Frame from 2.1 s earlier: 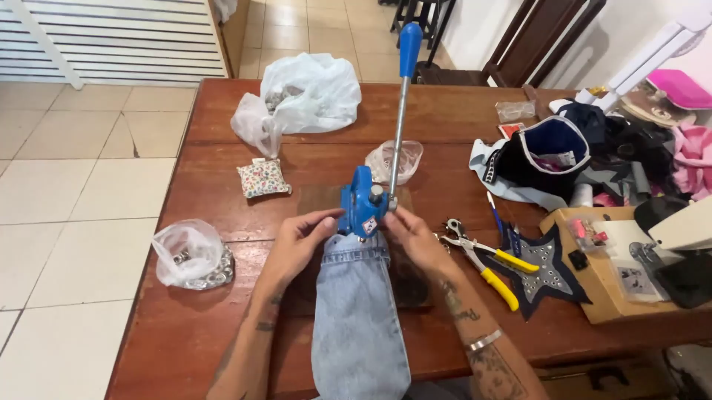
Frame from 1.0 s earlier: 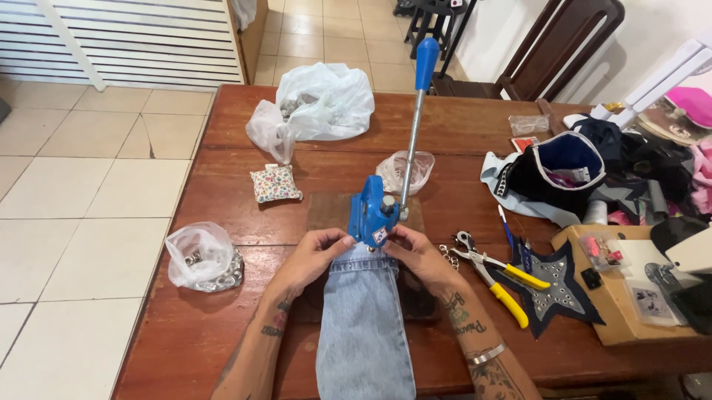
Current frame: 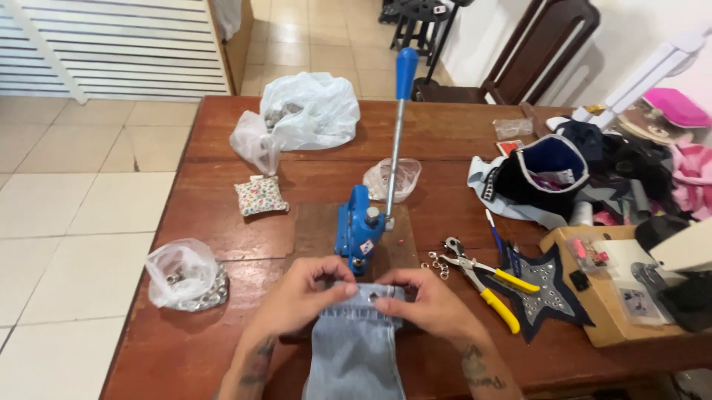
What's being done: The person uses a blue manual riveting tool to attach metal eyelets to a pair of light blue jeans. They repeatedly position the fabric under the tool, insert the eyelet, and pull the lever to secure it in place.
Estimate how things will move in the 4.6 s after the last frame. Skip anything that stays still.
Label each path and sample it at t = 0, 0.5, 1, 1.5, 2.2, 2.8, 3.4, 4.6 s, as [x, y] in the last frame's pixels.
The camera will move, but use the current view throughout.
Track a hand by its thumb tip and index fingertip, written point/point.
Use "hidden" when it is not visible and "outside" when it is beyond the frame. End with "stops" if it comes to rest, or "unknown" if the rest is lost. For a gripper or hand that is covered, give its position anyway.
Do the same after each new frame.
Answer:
light blue jeans: [356, 344] outside outside outside outside outside outside outside
left hand: [357, 287]/[353, 291] [360, 361]/[372, 335] outside outside outside [374, 388]/[378, 385] [369, 393]/[371, 389] outside/[351, 389]
right hand: [374, 304]/[370, 296] [430, 339]/[413, 346] outside outside [385, 394]/outside outside/[385, 383] [426, 386]/[424, 343] outside/[331, 370]

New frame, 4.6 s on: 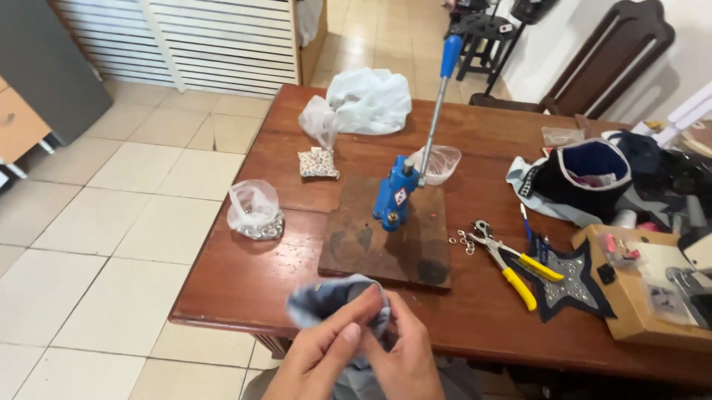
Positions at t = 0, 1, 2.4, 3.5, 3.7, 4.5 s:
light blue jeans: [339, 317] [382, 374] [384, 288] stops
left hand: [358, 327]/[376, 293] [377, 341]/[374, 349] [388, 217]/[384, 228] [390, 224]/[395, 215] [388, 225]/[392, 217] [400, 231]/[397, 219]
right hand: [352, 324]/[361, 293] [411, 339]/[404, 312] [400, 217]/[398, 234] [397, 220]/[397, 228] stops

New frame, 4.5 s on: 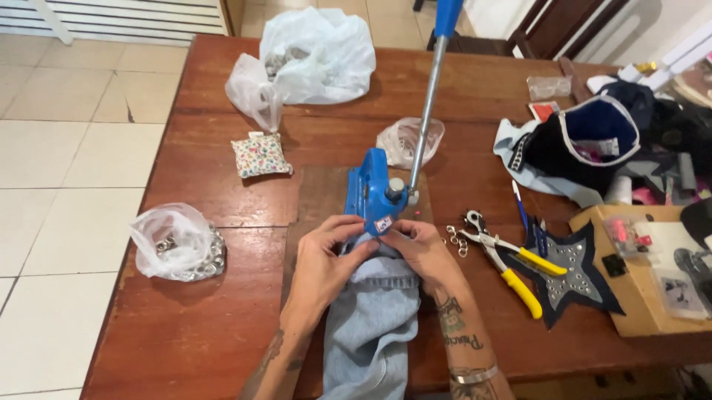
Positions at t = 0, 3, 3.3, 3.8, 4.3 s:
light blue jeans: [370, 319] [367, 324] [365, 326] [364, 320] [360, 368]
blue-handled riveting press lever: [434, 76] [483, 245] [426, 64] [420, 62] [420, 62]
left hand: [380, 246]/[373, 229] [375, 240]/[371, 226] [375, 242]/[368, 228] [366, 243]/[350, 219] [355, 301]/[359, 302]
right hand: [371, 230]/[376, 238] [477, 269]/[469, 285] outside [368, 235]/[370, 231] [373, 294]/[375, 292]

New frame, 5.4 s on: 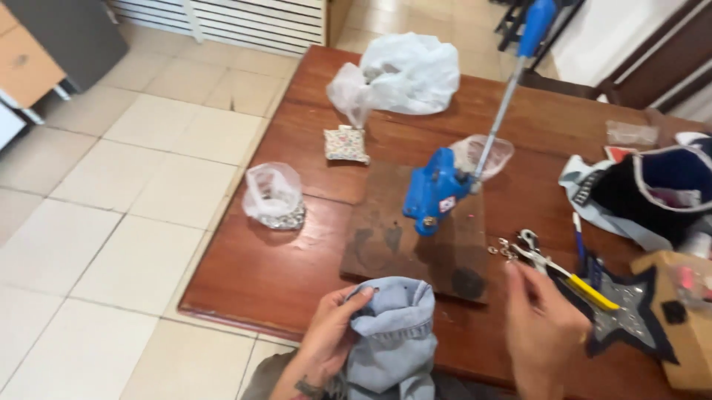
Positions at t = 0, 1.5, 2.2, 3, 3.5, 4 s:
light blue jeans: [392, 339] [391, 334] [391, 336] [383, 333] [384, 320] [388, 327]
metal eyelet: hidden [448, 224] [425, 217] stops
right hand: [508, 268]/[511, 263] [446, 234]/[452, 222] [426, 221]/[434, 210] [533, 214]/[534, 205] [469, 150]/[468, 152] [481, 156]/[474, 146]

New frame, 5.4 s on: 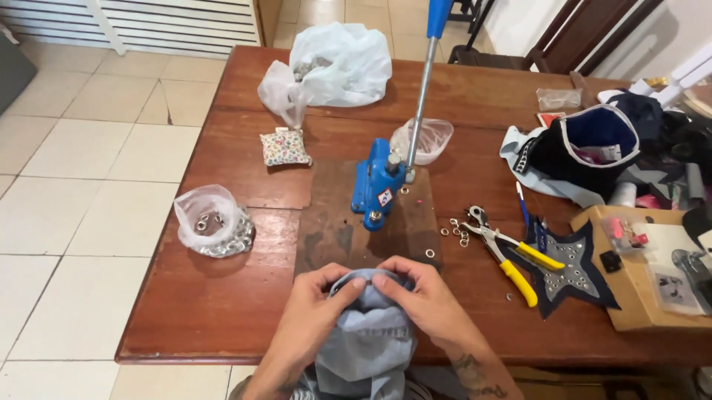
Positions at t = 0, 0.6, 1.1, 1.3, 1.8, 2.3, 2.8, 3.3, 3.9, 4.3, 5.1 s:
light blue jeans: [365, 337] [367, 298] [368, 291] [369, 286] [376, 281] [381, 280] [374, 293] [367, 292] [368, 292] [369, 288] [371, 249]
blue-handled riveting press lever: [426, 72] [426, 72] [426, 72] [426, 72] [426, 72] [426, 72] [426, 72] [426, 72] [426, 72] [432, 65] [436, 224]
left hand: [364, 279]/[368, 286] [370, 214]/[367, 219] [365, 217]/[360, 202] [370, 217]/[379, 208] [377, 228]/[375, 216] [377, 229]/[373, 218] [381, 226]/[379, 213] [384, 226]/[382, 212] [374, 212]/[372, 187] outside [485, 311]/[428, 315]
right hand: [374, 276]/[374, 283] [379, 211]/[380, 219] [374, 210]/[379, 222] [376, 210]/[379, 221] [407, 214]/[414, 206] [431, 259]/[442, 251] [398, 217]/[397, 217] [384, 218]/[385, 214] [378, 217]/[382, 210] [379, 217]/[380, 215] [393, 173]/[402, 137]

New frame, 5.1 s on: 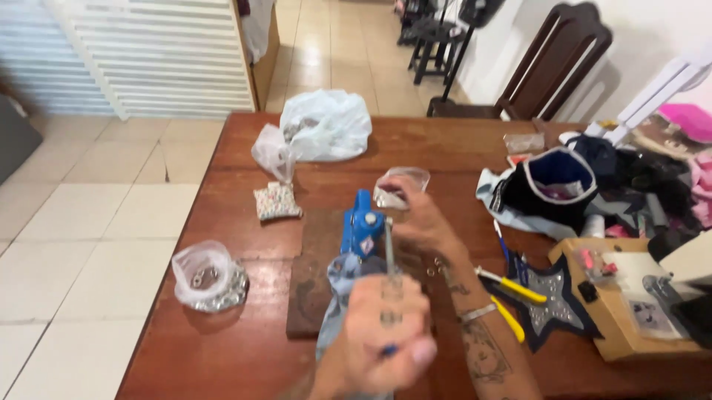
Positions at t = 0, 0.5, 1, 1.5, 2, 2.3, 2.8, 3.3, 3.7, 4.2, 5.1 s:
light blue jeans: [339, 294] [339, 294] [339, 294] [362, 331] [357, 358] outside outside outside outside outside [345, 322]
blue-handled riveting press lever: [390, 267] [384, 299] [381, 310] [389, 128] [394, 140] stops
right hand: [372, 220]/[378, 187] [342, 202]/[358, 208] [345, 209]/[355, 204] [369, 254]/[373, 258] [361, 272]/[360, 262] [361, 340]/[359, 334] [405, 366]/[392, 366] outside/[369, 399] outside [376, 380]/[379, 392] [365, 255]/[366, 267]

